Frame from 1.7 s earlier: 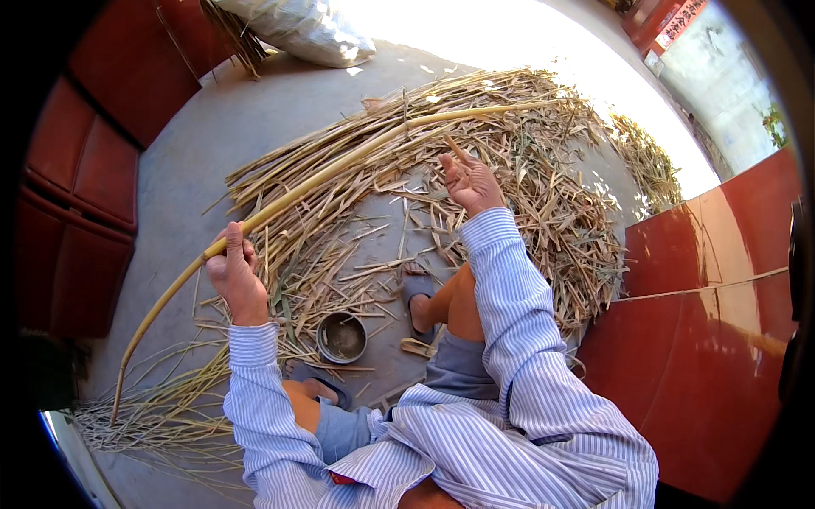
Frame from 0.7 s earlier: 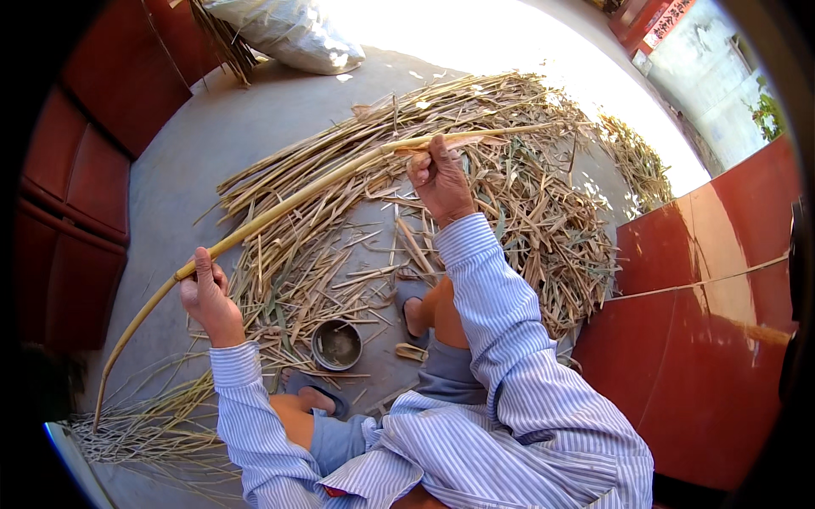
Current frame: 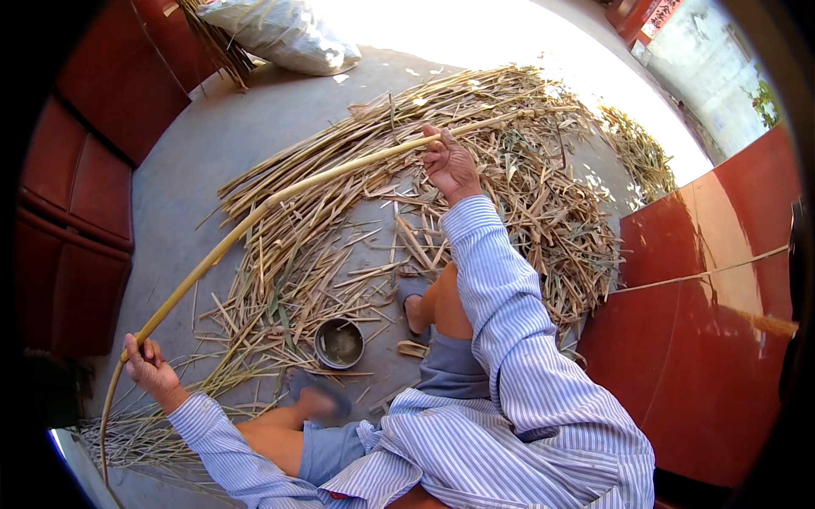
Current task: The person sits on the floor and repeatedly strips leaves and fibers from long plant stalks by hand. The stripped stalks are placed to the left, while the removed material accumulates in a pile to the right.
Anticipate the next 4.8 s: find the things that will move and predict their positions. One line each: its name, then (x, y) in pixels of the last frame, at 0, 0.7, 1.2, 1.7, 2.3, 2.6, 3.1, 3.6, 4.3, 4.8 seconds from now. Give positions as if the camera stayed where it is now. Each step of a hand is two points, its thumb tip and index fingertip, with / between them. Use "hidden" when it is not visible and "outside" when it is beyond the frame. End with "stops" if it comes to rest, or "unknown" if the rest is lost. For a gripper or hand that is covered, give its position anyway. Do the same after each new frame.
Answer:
long yellow reed stalk: (261, 210) (297, 207) (312, 214) (298, 203) (322, 212) (319, 222) (329, 207) (320, 213) (309, 236) (260, 295)
left hand: (125, 337)/(135, 341) (265, 263)/(242, 252) (262, 273)/(243, 282) (239, 271)/(223, 289) (263, 267)/(244, 290) (251, 286)/(235, 307) (228, 300)/(207, 314) (246, 288)/(227, 303) (276, 283)/(248, 292) (229, 336)/(203, 350)
right hand: (447, 128)/(428, 124) (377, 144)/(370, 155) (420, 128)/(407, 136) (408, 130)/(392, 118) (410, 136)/(402, 128) (445, 131)/(432, 123) (450, 135)/(445, 141) (494, 152)/(473, 159) (388, 155)/(378, 160) (465, 140)/(462, 139)

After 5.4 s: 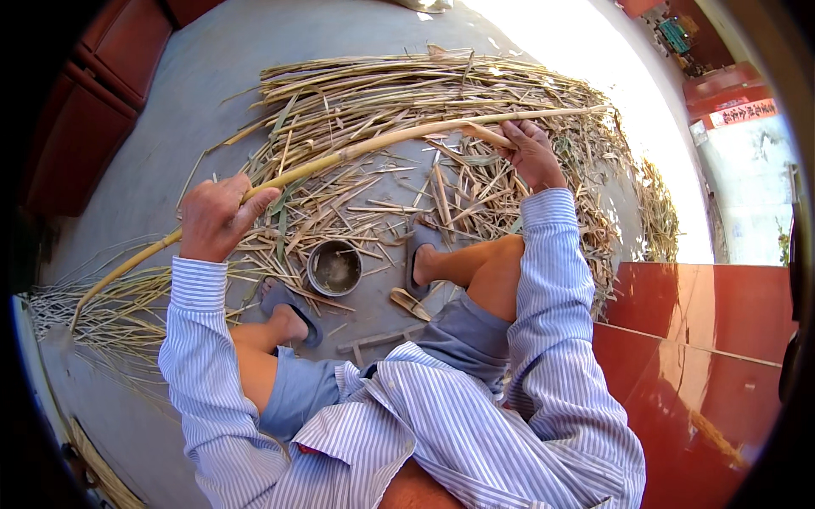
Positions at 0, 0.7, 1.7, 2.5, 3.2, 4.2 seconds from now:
long yellow reed stalk: (346, 154) (292, 151) (241, 238) (316, 140) (312, 123) (308, 131)
left hand: (277, 193)/(240, 202) (287, 168)/(254, 180) (309, 189)/(280, 200) (295, 167)/(268, 185) (304, 133)/(289, 139) (288, 160)/(268, 160)
right hand: (510, 118)/(502, 122) (498, 162)/(503, 145) (335, 210)/(334, 206) (385, 78)/(381, 91) (355, 94)/(347, 104) (453, 55)/(444, 52)

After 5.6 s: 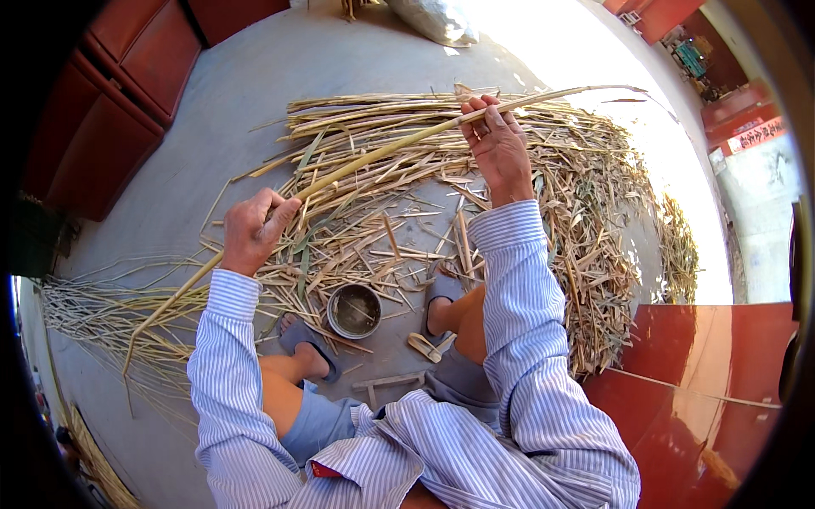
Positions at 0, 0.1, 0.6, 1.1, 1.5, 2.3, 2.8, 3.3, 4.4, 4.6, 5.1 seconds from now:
long yellow reed stalk: (357, 164) (359, 167) (338, 181) (345, 198) (328, 180) (356, 191) (356, 186) (344, 192) (358, 170) (355, 172) (355, 162)
left hand: (297, 202)/(281, 212) (297, 211)/(277, 218) (296, 220)/(270, 233) (302, 232)/(284, 245) (282, 218)/(254, 231) (294, 226)/(273, 238) (292, 226)/(265, 235) (327, 209)/(306, 207) (303, 202)/(284, 209) (294, 207)/(275, 214) (289, 206)/(274, 209)
right hand: (493, 106)/(484, 96) (491, 110)/(482, 104) (427, 120)/(420, 127) (458, 118)/(445, 111) (468, 112)/(458, 115) (518, 123)/(503, 116) (499, 118)/(487, 126) (400, 150)/(393, 155) (504, 120)/(497, 118) (525, 125)/(512, 119) (492, 117)/(480, 121)

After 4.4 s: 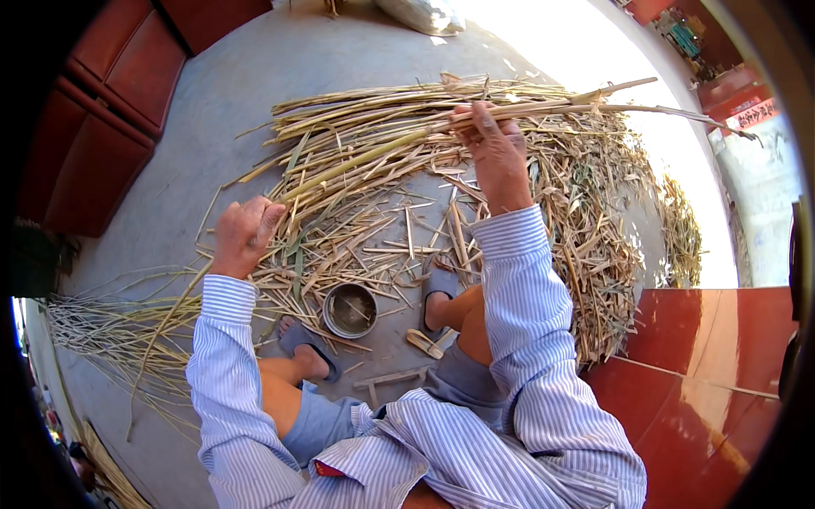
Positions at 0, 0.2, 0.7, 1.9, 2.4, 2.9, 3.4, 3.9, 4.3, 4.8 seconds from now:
long yellow reed stalk: (334, 172) (330, 173) (329, 164) (349, 158) (321, 160) (312, 160) (341, 161) (351, 164) (340, 159) (334, 167)
left hand: (282, 208)/(265, 216) (274, 214)/(257, 221) (268, 214)/(254, 218) (241, 222)/(222, 232) (315, 172)/(298, 163) (269, 170)/(256, 172) (309, 182)/(287, 184) (340, 178)/(317, 179) (292, 189)/(269, 191) (286, 198)/(264, 199)
right hand: (484, 106)/(477, 104) (508, 110)/(493, 104) (470, 104)/(459, 109) (539, 114)/(532, 111) (466, 117)/(456, 114) (489, 120)/(483, 114) (541, 123)/(529, 120) (470, 121)/(459, 126) (552, 129)/(544, 136) (505, 119)/(492, 120)

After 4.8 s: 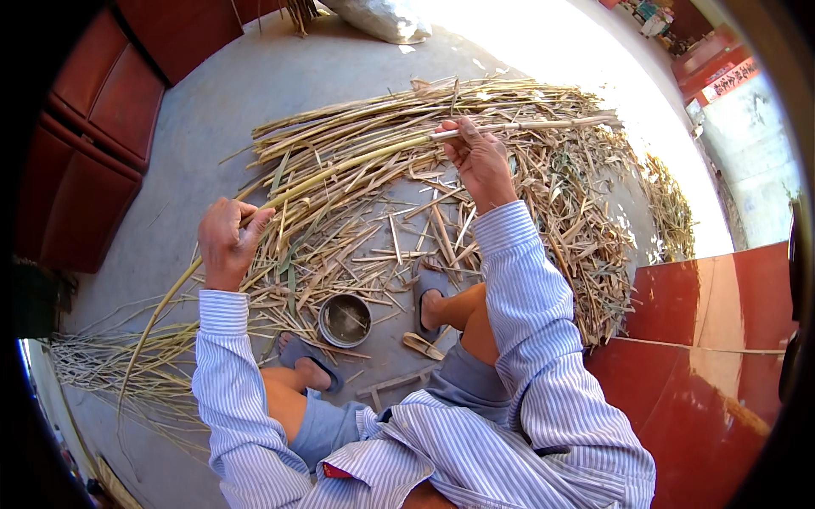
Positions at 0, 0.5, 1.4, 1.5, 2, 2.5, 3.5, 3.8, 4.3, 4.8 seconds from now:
long yellow reed stalk: (312, 181) (307, 190) (329, 180) (329, 194) (333, 189) (339, 210) (342, 230) (320, 225) (332, 235) (315, 249)
left hand: (270, 214)/(250, 217) (298, 204)/(278, 206) (277, 215)/(259, 216) (257, 233)/(240, 235) (262, 231)/(246, 236) (247, 256)/(232, 260) (291, 278)/(267, 277) (254, 271)/(236, 273) (259, 269)/(244, 279) (254, 286)/(237, 293)
right hand: (469, 117)/(457, 120) (441, 127)/(429, 137) (509, 125)/(500, 132) (561, 145)/(553, 149) (520, 128)/(504, 127) (565, 147)/(557, 151) (559, 121)/(539, 94) (575, 146)/(566, 119) (566, 144)/(557, 146) (584, 177)/(561, 185)

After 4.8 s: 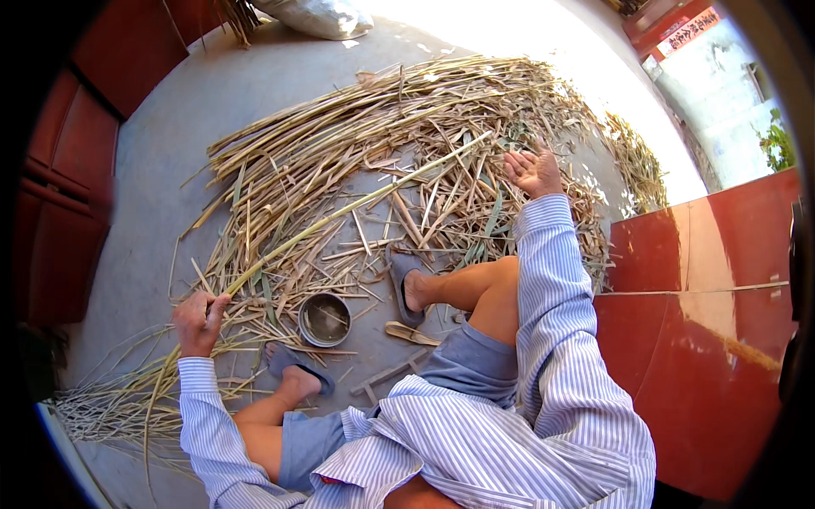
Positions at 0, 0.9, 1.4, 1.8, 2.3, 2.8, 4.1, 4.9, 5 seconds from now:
long yellow reed stalk: (280, 249) (145, 313) (158, 390) (168, 399) (177, 409) hidden hidden hidden hidden
thin stripped yellow-green stalk: hidden hidden hidden hidden hidden hidden (150, 373) (129, 368) (124, 356)
left hand: (227, 296)/(213, 306) (208, 286)/(177, 295) (241, 303)/(229, 303) (242, 312)/(234, 313) (232, 321)/(225, 318) (202, 348)/(186, 353) (177, 355)/(186, 363) (184, 354)/(177, 360) (190, 348)/(184, 353)
right hand: (541, 137)/(519, 149) (444, 169)/(447, 173) (271, 261)/(270, 268) (249, 296)/(248, 304) (247, 282)/(246, 289) (275, 297)/(282, 301) (218, 294)/(221, 283) (238, 355)/(247, 359) (230, 352)/(238, 355)

